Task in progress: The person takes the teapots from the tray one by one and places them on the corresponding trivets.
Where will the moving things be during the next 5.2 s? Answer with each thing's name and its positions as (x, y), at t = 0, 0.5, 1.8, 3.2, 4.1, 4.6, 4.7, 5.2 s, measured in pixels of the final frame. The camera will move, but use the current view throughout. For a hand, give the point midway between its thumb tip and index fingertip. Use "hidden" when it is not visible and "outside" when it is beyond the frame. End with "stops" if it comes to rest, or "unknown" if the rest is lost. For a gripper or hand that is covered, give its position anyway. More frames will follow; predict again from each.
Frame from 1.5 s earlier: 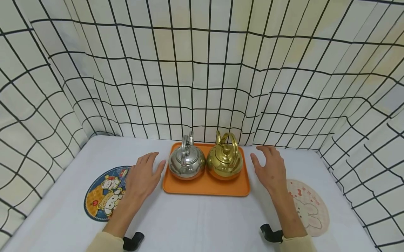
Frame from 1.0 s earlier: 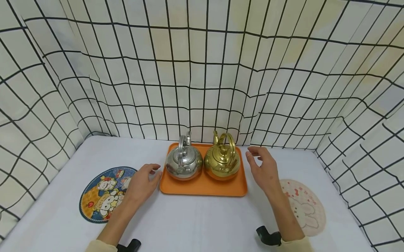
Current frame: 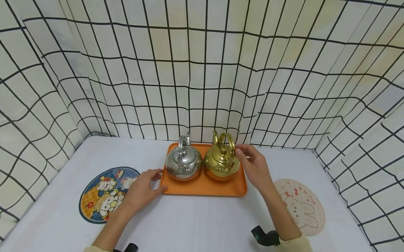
gold teapot: (222, 161) (222, 161) (225, 161) (236, 160) (246, 162) (253, 164) (256, 164) (264, 166)
right hand: (227, 148) (225, 149) (225, 150) (236, 148) (247, 150) (254, 151) (257, 151) (266, 153)

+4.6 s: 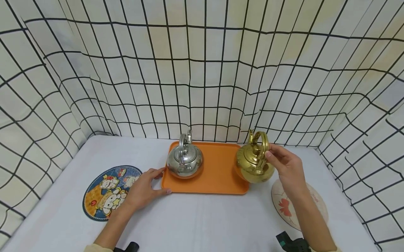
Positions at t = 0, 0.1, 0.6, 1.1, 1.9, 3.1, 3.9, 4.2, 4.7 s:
gold teapot: (254, 162) (257, 162) (265, 164) (270, 168) (281, 173) (300, 179) (305, 183) (306, 185) (308, 190)
right hand: (255, 149) (258, 149) (267, 151) (273, 154) (285, 159) (308, 164) (314, 168) (316, 170) (319, 173)

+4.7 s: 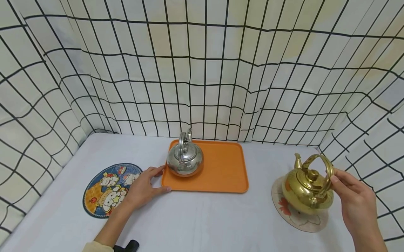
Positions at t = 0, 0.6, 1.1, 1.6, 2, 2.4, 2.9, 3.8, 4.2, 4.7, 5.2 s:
gold teapot: (307, 189) (307, 193) (308, 195) (307, 195) (307, 197) stops
right hand: (319, 172) (319, 174) (321, 177) (320, 178) (322, 184) (324, 184) (321, 176) (319, 176) (319, 180) (322, 174) (318, 163)

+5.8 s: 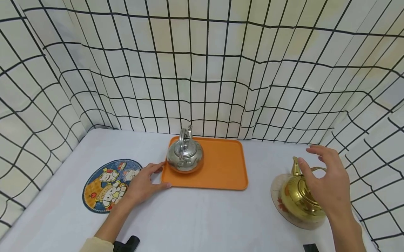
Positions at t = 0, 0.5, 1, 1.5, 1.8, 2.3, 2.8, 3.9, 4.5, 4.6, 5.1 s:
left hand: (162, 172) (161, 172) (161, 173) (161, 173) (161, 172) (161, 172) (161, 173) (161, 173) (153, 166) (149, 162) (156, 148)
right hand: (294, 155) (272, 156) (255, 154) (242, 156) (237, 157) (236, 156) (233, 158) (231, 164) stops

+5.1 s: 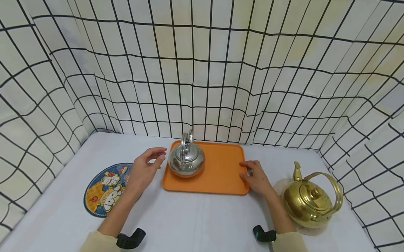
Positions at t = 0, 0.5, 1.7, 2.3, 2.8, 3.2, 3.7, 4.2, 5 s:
silver teapot: (186, 158) (186, 158) (186, 158) (187, 159) (186, 159) (181, 158) (178, 158) (173, 160) (162, 161)
left hand: (158, 152) (164, 146) (174, 146) (178, 147) (179, 149) (175, 148) (171, 148) (166, 148) (151, 146)

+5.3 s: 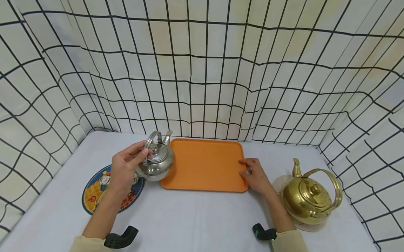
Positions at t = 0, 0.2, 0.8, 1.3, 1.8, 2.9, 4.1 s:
silver teapot: (155, 161) (153, 161) (149, 164) (143, 169) (136, 172) (117, 180) (112, 184)
left hand: (143, 146) (140, 146) (134, 146) (127, 149) (118, 153) (96, 160) (83, 170)

